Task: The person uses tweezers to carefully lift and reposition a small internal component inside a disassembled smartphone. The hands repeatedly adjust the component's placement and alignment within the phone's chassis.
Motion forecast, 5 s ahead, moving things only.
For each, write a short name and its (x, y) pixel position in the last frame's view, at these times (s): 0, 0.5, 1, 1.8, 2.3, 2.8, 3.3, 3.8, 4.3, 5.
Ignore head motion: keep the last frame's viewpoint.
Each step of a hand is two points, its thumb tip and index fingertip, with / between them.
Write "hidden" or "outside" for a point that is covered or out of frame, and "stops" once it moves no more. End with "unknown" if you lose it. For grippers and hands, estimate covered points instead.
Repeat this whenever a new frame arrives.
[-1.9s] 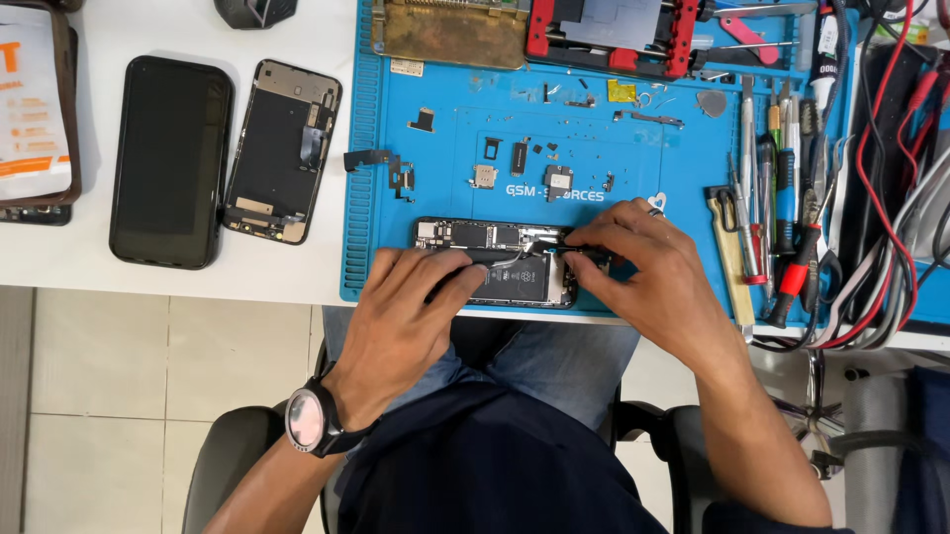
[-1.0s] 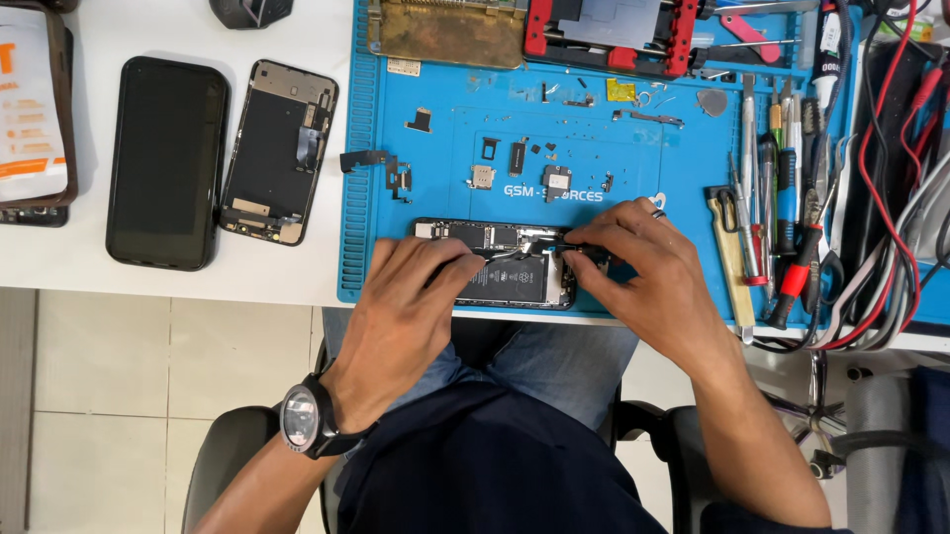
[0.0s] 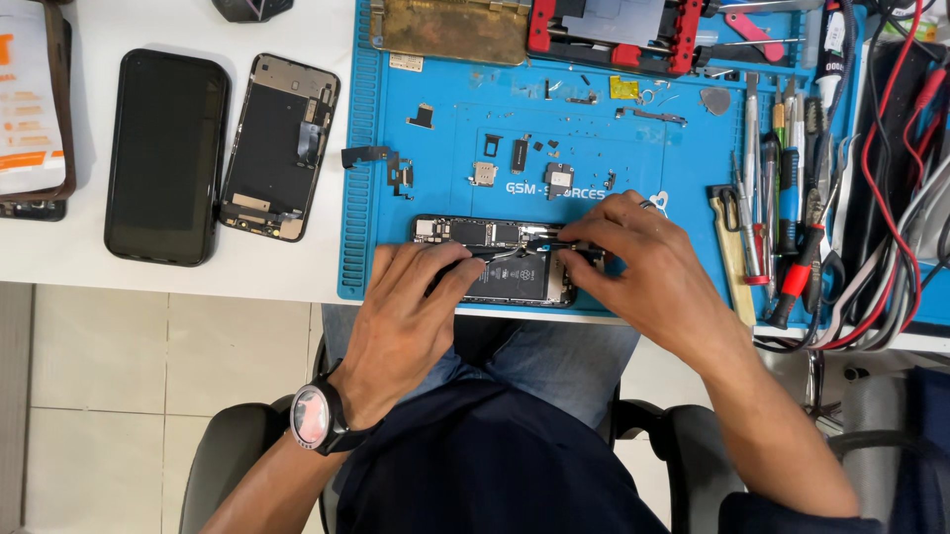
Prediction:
black flex cable component: (567, 248) (539, 246) (540, 244) (572, 257) (554, 246) (537, 246) (533, 245) (533, 246) (537, 245) (541, 247)
left hand: (453, 269)/(484, 268) (433, 275)/(479, 265) stops
right hand: (563, 247)/(560, 238) (570, 264)/(540, 243) (561, 256)/(542, 240) (590, 269)/(606, 256) (577, 260)/(561, 248) (565, 258)/(540, 243) (569, 251)/(538, 246) (563, 252)/(532, 247) (555, 252)/(539, 238) (554, 255)/(545, 234)

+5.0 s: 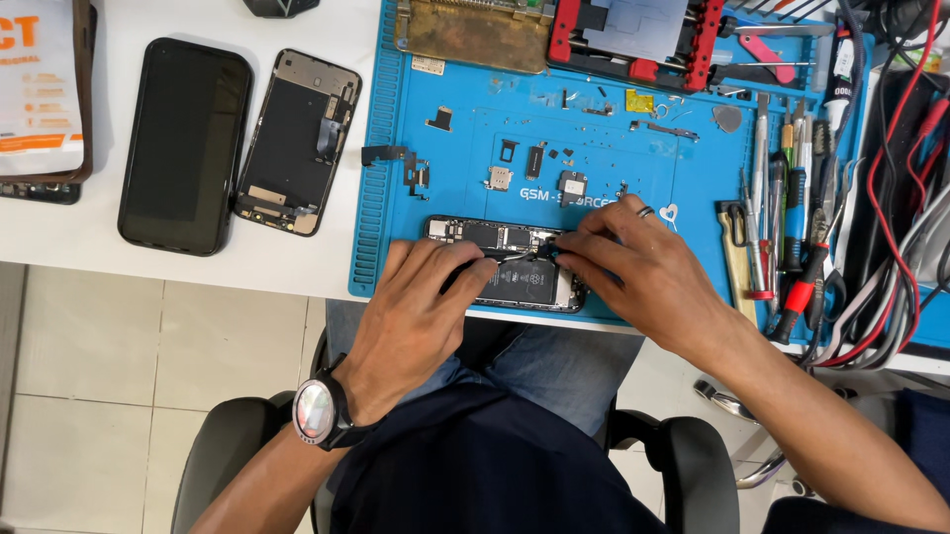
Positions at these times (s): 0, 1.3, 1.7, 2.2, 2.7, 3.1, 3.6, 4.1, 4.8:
left hand: (447, 274)/(488, 268) (459, 268)/(491, 270) (459, 269)/(491, 272) (460, 269)/(490, 269) (461, 270)/(488, 271) (458, 271)/(489, 268) (463, 273)/(488, 268) stops

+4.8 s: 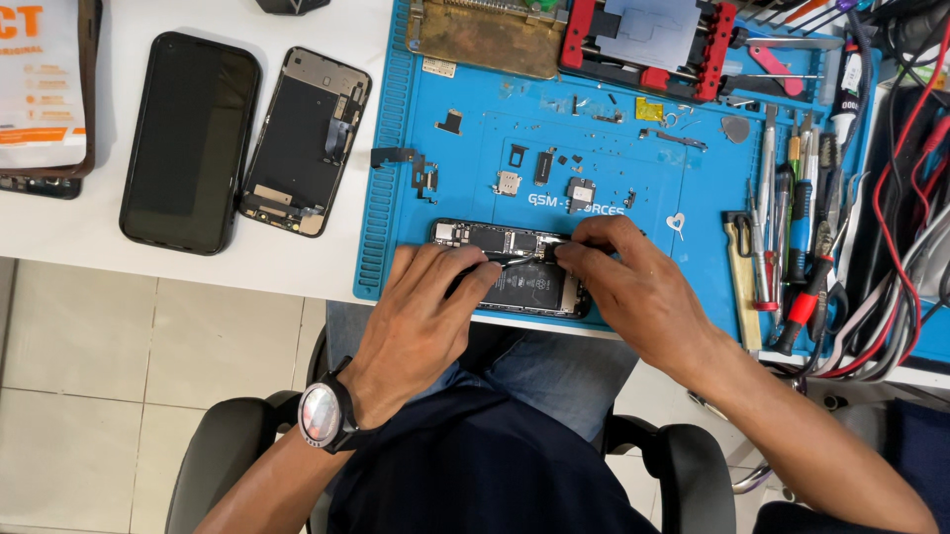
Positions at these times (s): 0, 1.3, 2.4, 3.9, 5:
right hand: (579, 257)/(558, 254) (560, 261)/(551, 263) (570, 258)/(558, 255) (582, 258)/(579, 240) (578, 256)/(569, 240)

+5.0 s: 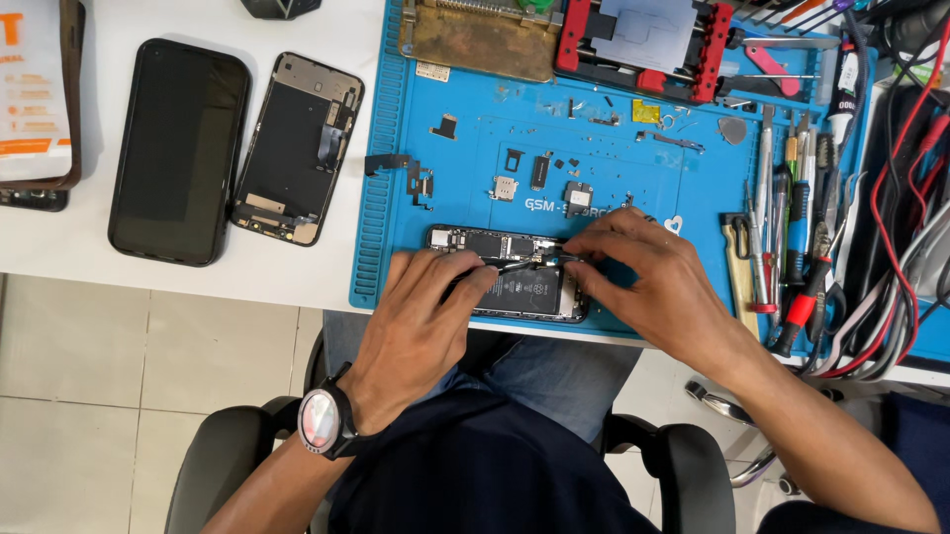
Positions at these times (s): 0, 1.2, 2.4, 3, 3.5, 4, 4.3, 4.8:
black curved tweezers: (493, 264) (594, 364) (622, 283) stops
black flex cable component: (566, 258) (584, 269) (584, 269) (584, 269) (584, 269) (579, 270) stops
left hand: (471, 281)/(494, 277) (563, 398)/(577, 386) (536, 279)/(538, 275) (538, 282)/(536, 284) (539, 278)/(537, 275) (486, 266)/(534, 229) (459, 284)/(536, 233) (499, 283)/(532, 254)
right hand: (576, 260)/(566, 244) (601, 375)/(582, 356) (607, 294)/(596, 272) (606, 287)/(593, 276) (612, 281)/(594, 277) (605, 289)/(594, 282) stops

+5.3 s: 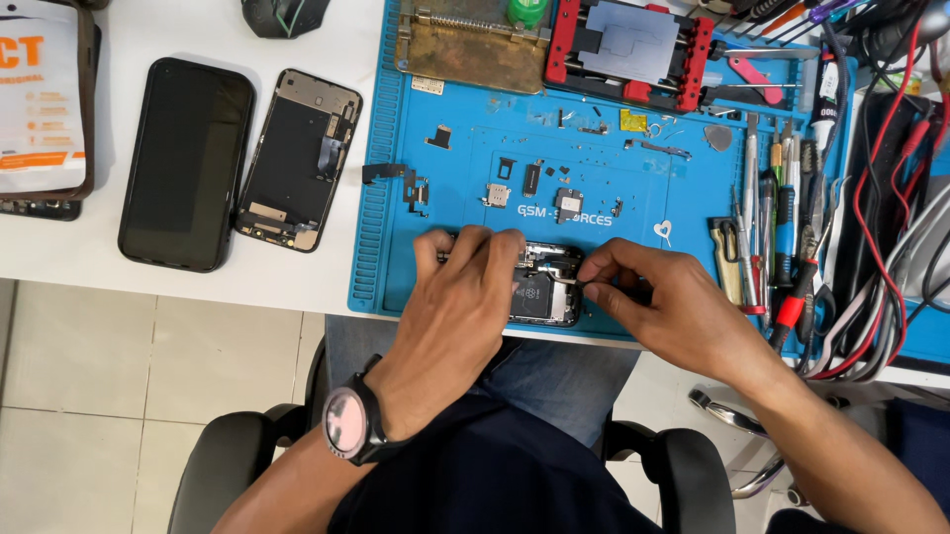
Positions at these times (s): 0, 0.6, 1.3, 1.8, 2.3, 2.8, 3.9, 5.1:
left hand: (474, 275)/(517, 264) (498, 269)/(513, 250) (515, 274)/(567, 213) (523, 271)/(566, 224) (515, 260)/(575, 224) (524, 268)/(568, 227) (531, 288)/(578, 224) (847, 155)/(855, 164)
right hand: (593, 291)/(583, 285) (592, 288)/(582, 277) (589, 286)/(582, 286) (589, 286)/(580, 284) (589, 288)/(582, 286) (588, 286)/(579, 284) (595, 287)/(578, 277) (617, 294)/(650, 304)

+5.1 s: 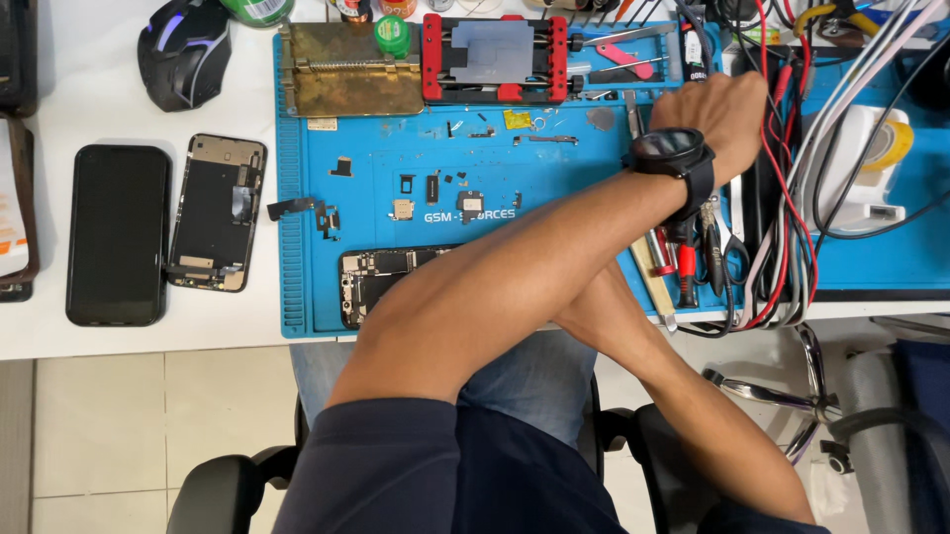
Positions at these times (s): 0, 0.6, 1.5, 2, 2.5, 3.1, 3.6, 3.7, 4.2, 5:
black curved tweezers: hidden (533, 266) (516, 276) (533, 284) (526, 288) (512, 286) (520, 322) (519, 323) (523, 305) (519, 328)
black flex cable component: hidden (494, 267) (477, 272) (486, 259) (483, 275) (517, 267) (515, 329) (512, 330) (506, 280) (458, 283)
silver tweezers: hidden (597, 127) (425, 251) (430, 255) (428, 271) (408, 273) (411, 298) (409, 299) (389, 281) (390, 300)
left hand: (731, 116)/(740, 122) (592, 28)/(589, 44) (429, 256)/(432, 264) (426, 264)/(423, 286) (418, 274)/(418, 298) (409, 278)/(425, 273) (413, 316)/(418, 343) (411, 314)/(414, 347) (403, 294)/(394, 316) (411, 298)/(378, 334)
right hand: (537, 284)/(564, 287) (504, 271)/(500, 263) (500, 275)/(494, 271) (513, 289)/(507, 276) (510, 296)/(506, 285) (515, 287)/(515, 282) (539, 320)/(526, 329) (534, 320)/(523, 329) (510, 307)/(520, 298) (495, 331)/(501, 315)

